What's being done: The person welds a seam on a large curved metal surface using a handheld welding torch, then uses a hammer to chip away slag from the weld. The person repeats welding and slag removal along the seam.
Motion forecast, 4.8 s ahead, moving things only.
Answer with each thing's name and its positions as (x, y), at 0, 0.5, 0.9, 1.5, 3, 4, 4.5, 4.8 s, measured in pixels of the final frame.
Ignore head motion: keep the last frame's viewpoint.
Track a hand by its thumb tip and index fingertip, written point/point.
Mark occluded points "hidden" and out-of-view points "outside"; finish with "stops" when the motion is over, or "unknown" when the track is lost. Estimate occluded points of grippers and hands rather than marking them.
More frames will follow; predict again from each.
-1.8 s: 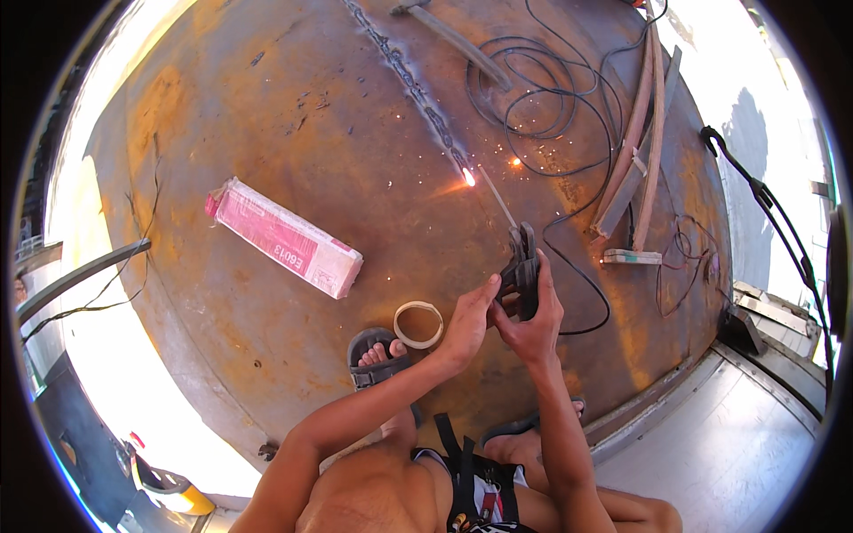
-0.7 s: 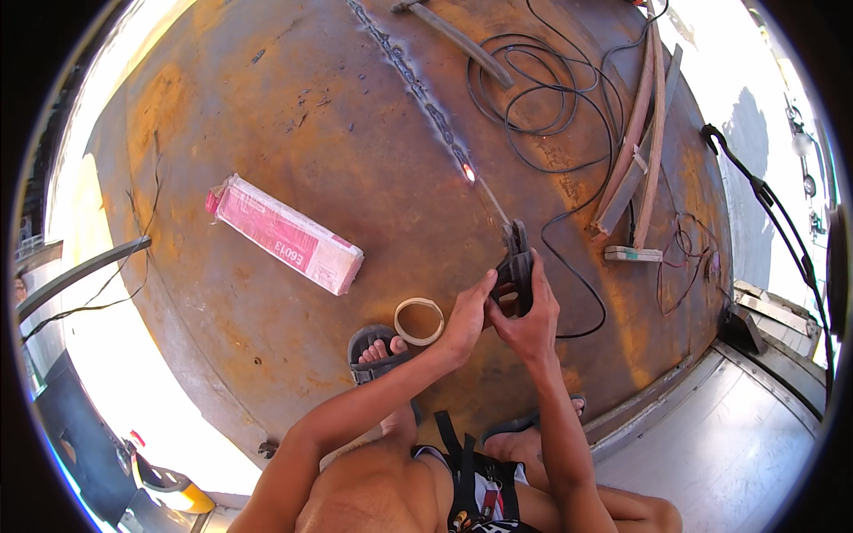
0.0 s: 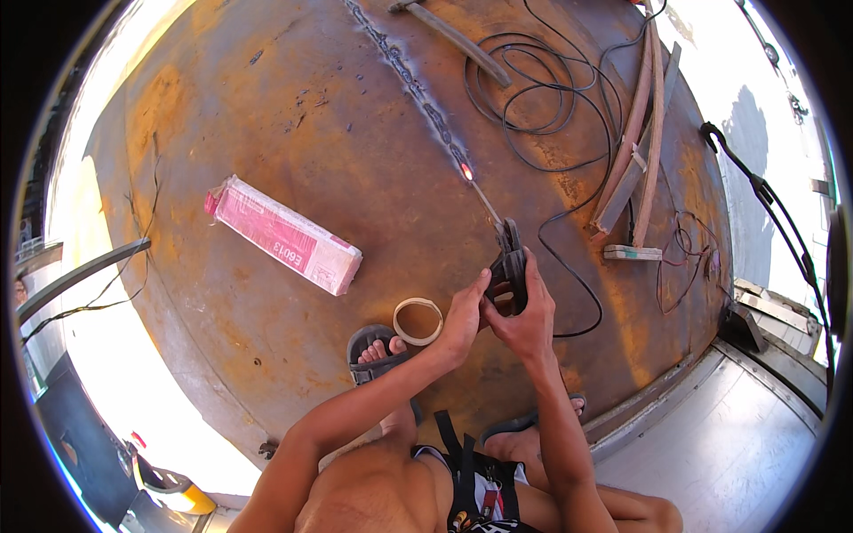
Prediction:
black welding electrode holder with rod: (512, 263) (511, 262) (512, 263) (512, 263) (510, 265) (645, 331) (537, 279) (530, 267)
left hand: (483, 269)/(503, 273) (483, 269)/(505, 272) (484, 270)/(507, 273) (483, 269)/(507, 274) (483, 272)/(507, 275) (553, 408)/(560, 392) (439, 330)/(423, 308) (505, 304)/(502, 277)
right hand: (485, 297)/(525, 247) (485, 297)/(526, 246) (485, 298)/(526, 248) (484, 299)/(526, 247) (483, 301)/(523, 248) (648, 358)/(645, 327) (547, 299)/(550, 268) (543, 288)/(544, 255)

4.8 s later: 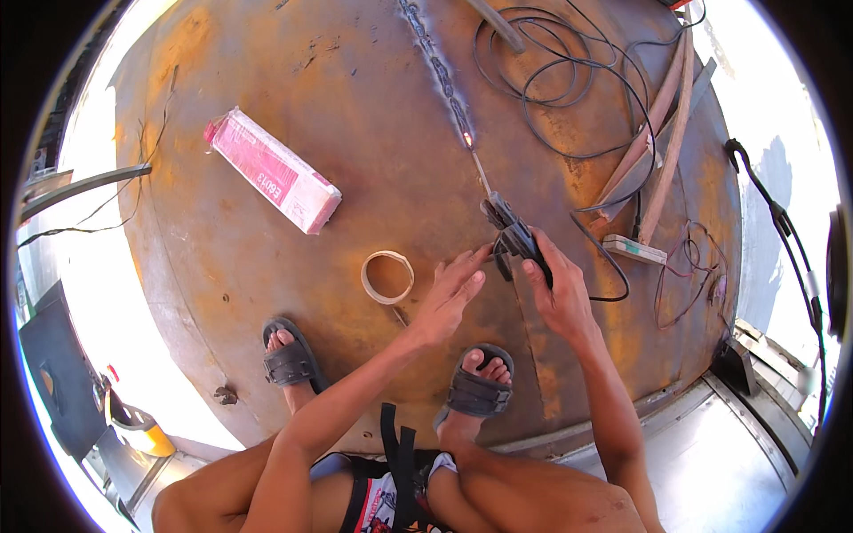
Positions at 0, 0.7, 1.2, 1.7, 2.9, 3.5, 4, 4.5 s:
black welding electrode holder with rod: (516, 236) (501, 230) stops
left hand: (482, 273)/(485, 246) (478, 264)/(472, 232) stops
right hand: (526, 262)/(534, 226) (505, 251)/(516, 224) stops

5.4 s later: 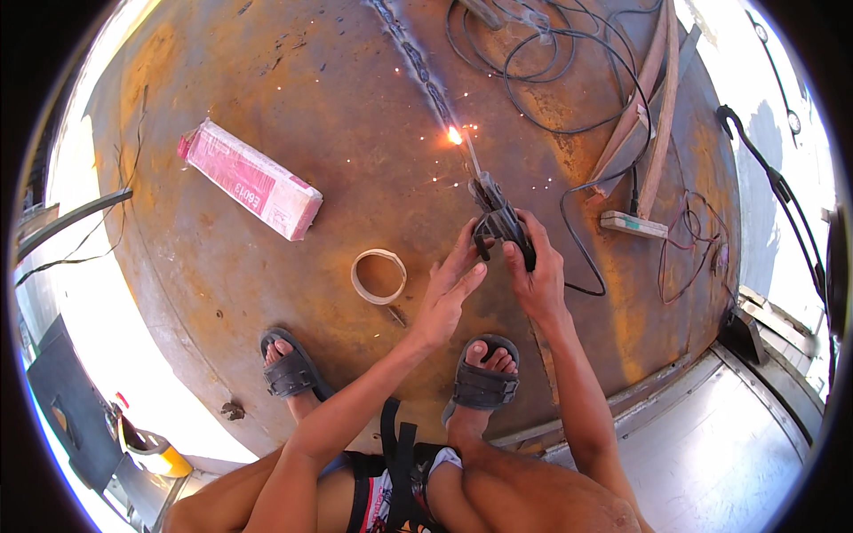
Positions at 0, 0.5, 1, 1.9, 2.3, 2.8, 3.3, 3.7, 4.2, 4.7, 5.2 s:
black welding electrode holder with rod: (503, 220) (494, 222) (492, 223) (488, 219) (488, 219) (481, 226) (280, 163) hidden hidden hidden hidden
hammer: (476, 7) (476, 7) (476, 7) (476, 7) (476, 7) (476, 7) (476, 7) (476, 7) (476, 7) outside outside
coiled black welding cable: (524, 41) (524, 41) (524, 41) (524, 41) (524, 41) (524, 41) (525, 35) (511, 32) (452, 39) (446, 68) (321, 33)
left hand: (482, 266)/(467, 223) (482, 270)/(468, 232) (484, 272)/(466, 235) (479, 264)/(461, 233) (480, 264)/(462, 233) (467, 261)/(455, 228) (315, 191)/(303, 169) unknown
right hand: (503, 242)/(515, 214) (499, 244)/(511, 214) (497, 245)/(509, 214) (495, 240)/(504, 211) (494, 239)/(503, 209) (484, 253)/(501, 213) (335, 257)/(335, 134) (412, 260)/(418, 212) outside outside outside

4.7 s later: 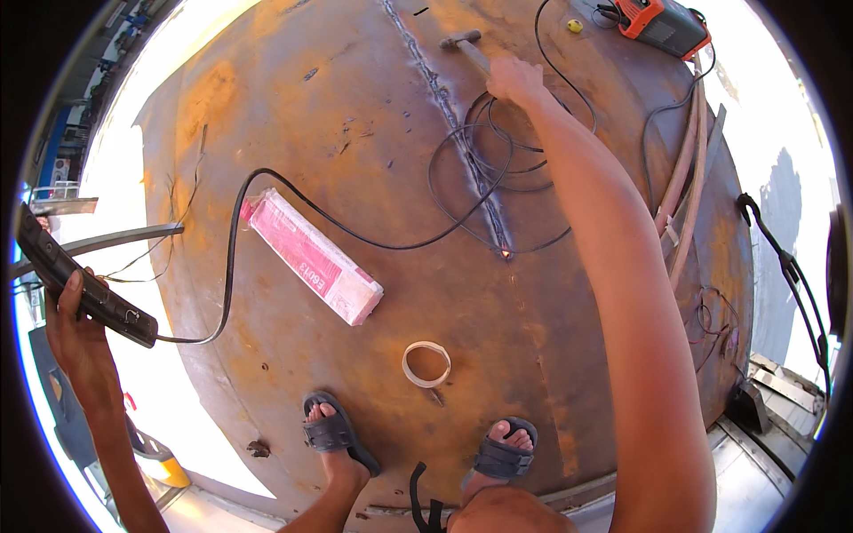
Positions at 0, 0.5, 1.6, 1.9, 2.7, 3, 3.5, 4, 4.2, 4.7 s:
black welding electrode holder with rod: (83, 285) (63, 332) (97, 326) (98, 340) (112, 322) (118, 319) (119, 321) (134, 309) (126, 312) (127, 314)
hammer: (486, 67) (303, 34) (514, 219) (496, 209) (530, 211) (545, 215) (520, 239) (550, 261) (559, 244) (526, 263)
coiled black welding cable: (490, 167) (382, 128) (345, 180) stops
left hand: (69, 289)/(70, 268) (51, 331)/(42, 313) (110, 333)/(94, 323) (111, 344)/(94, 335) (128, 330)/(103, 321) (136, 327)/(110, 317) (140, 328)/(112, 317) (146, 323)/(119, 310) stops
right hand: (490, 84)/(496, 70) outside (508, 196)/(533, 210) (496, 198)/(524, 210) (511, 185)/(537, 213) (525, 185)/(547, 215) (512, 213)/(541, 235) (536, 232)/(555, 261) (543, 229)/(554, 259) (524, 241)/(539, 261)

